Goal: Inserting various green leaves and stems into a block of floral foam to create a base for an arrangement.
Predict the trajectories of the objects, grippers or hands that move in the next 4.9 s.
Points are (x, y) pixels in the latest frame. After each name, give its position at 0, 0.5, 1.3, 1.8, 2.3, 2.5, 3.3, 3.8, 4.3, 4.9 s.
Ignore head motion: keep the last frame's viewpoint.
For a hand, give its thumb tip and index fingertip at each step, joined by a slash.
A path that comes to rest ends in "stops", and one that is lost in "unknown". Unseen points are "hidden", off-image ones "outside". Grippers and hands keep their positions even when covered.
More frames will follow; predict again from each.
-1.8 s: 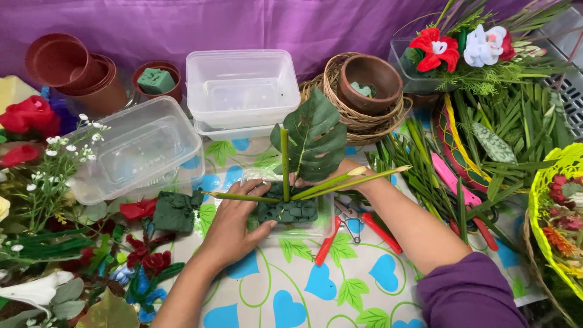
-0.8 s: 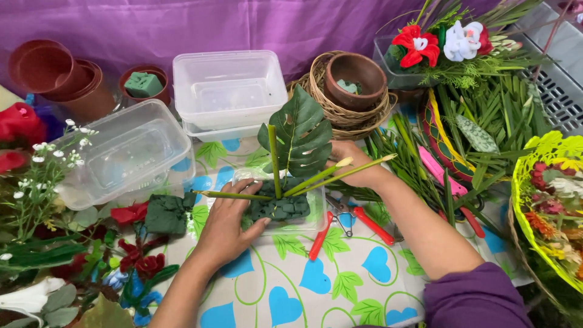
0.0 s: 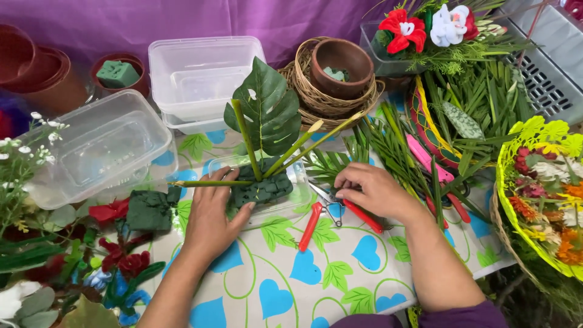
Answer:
red-handled pruning shears: (330, 203) (328, 202) (327, 223) stops
broad trimmed palm frond: (332, 164) (332, 164) (338, 173) (335, 172) (364, 154) (375, 151) (400, 122) (394, 123) (389, 129) (361, 132)
right hand: (339, 194)/(338, 190) (349, 210)/(344, 195) (352, 187)/(352, 170) (349, 187)/(352, 181) (372, 176)/(373, 135) (380, 173)/(375, 155) (395, 145)/(390, 137) (379, 153)/(376, 142) (368, 152)/(366, 153) (326, 152)/(320, 145)

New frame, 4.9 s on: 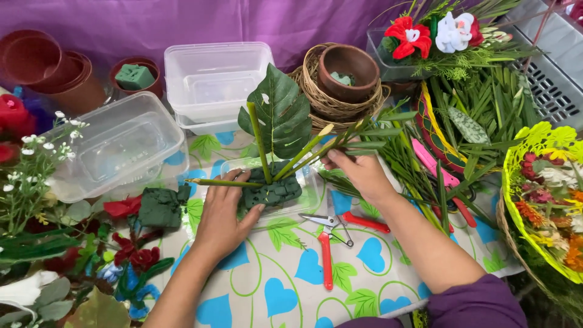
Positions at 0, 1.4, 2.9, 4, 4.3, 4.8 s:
broad trimmed palm frond: (366, 134) (391, 139) (346, 123) (345, 118) stops
right hand: (331, 153)/(326, 147) (349, 149)/(346, 146) (320, 161)/(316, 154) (320, 163)/(312, 153) (318, 161)/(310, 151) (314, 166)/(305, 157)

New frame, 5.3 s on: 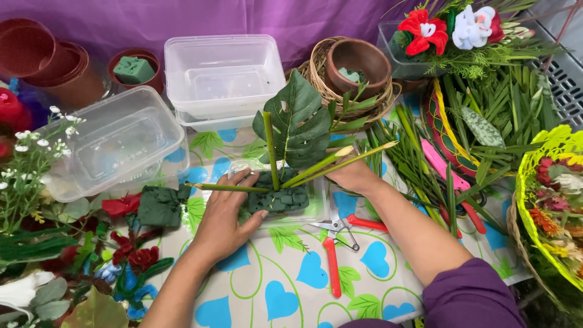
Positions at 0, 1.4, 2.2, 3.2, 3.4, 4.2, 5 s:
broad trimmed palm frond: (348, 116) (347, 119) (344, 122) (338, 119) stops
right hand: (315, 169)/(307, 160) (308, 169)/(302, 160) (304, 167)/(301, 163) (305, 167)/(305, 168) (304, 166)/(305, 169) (305, 166)/(308, 173) (362, 159)/(359, 152)

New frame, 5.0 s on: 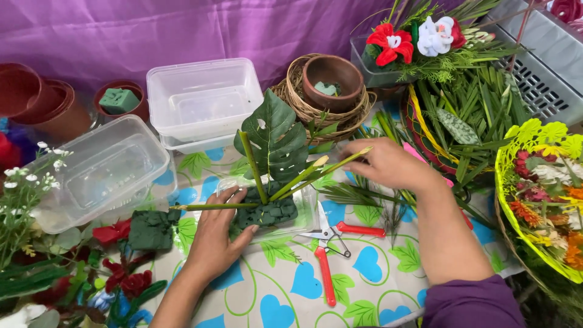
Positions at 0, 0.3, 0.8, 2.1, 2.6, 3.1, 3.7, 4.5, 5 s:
broad trimmed palm frond: (319, 133) (319, 133) (319, 133) (319, 133) (324, 137) (325, 137) (329, 129) (354, 71) (361, 74)
right hand: (344, 166)/(341, 159) (383, 146)/(383, 142) (374, 166)/(377, 130) (371, 159)/(366, 152) (307, 183)/(297, 175) (294, 187)/(288, 181) (302, 179)/(317, 186) (375, 111)/(368, 106) (383, 114)/(377, 110)

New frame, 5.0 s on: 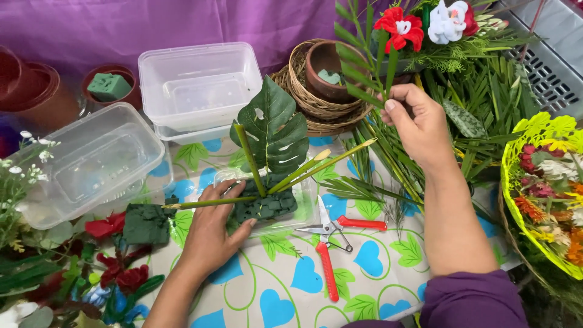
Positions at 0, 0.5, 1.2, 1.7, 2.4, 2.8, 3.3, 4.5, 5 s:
broad trimmed palm frond: (368, 62) (336, 149) hidden hidden hidden hidden hidden hidden hidden
narrow palm leaf sprig: hidden hidden (409, 131) (412, 131) (427, 121) (409, 128) (354, 152) (339, 159) (330, 164)
right hand: (389, 105)/(383, 101) (356, 163)/(355, 165) (412, 141)/(419, 137) (415, 140)/(422, 140) (437, 124)/(438, 130) (411, 132)/(415, 131) (344, 164)/(350, 151) (331, 164)/(325, 165) (320, 173)/(318, 169)

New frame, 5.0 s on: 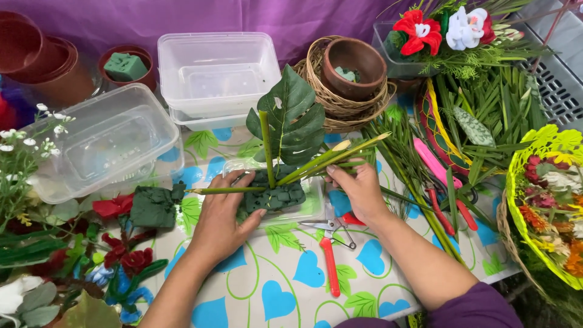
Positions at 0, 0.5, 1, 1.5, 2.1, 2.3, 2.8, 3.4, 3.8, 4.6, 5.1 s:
right hand: (329, 168)/(328, 164) (324, 170)/(322, 164) (324, 176)/(323, 173) (325, 171)/(322, 170) (325, 170)/(321, 167) (323, 170)/(320, 166) stops

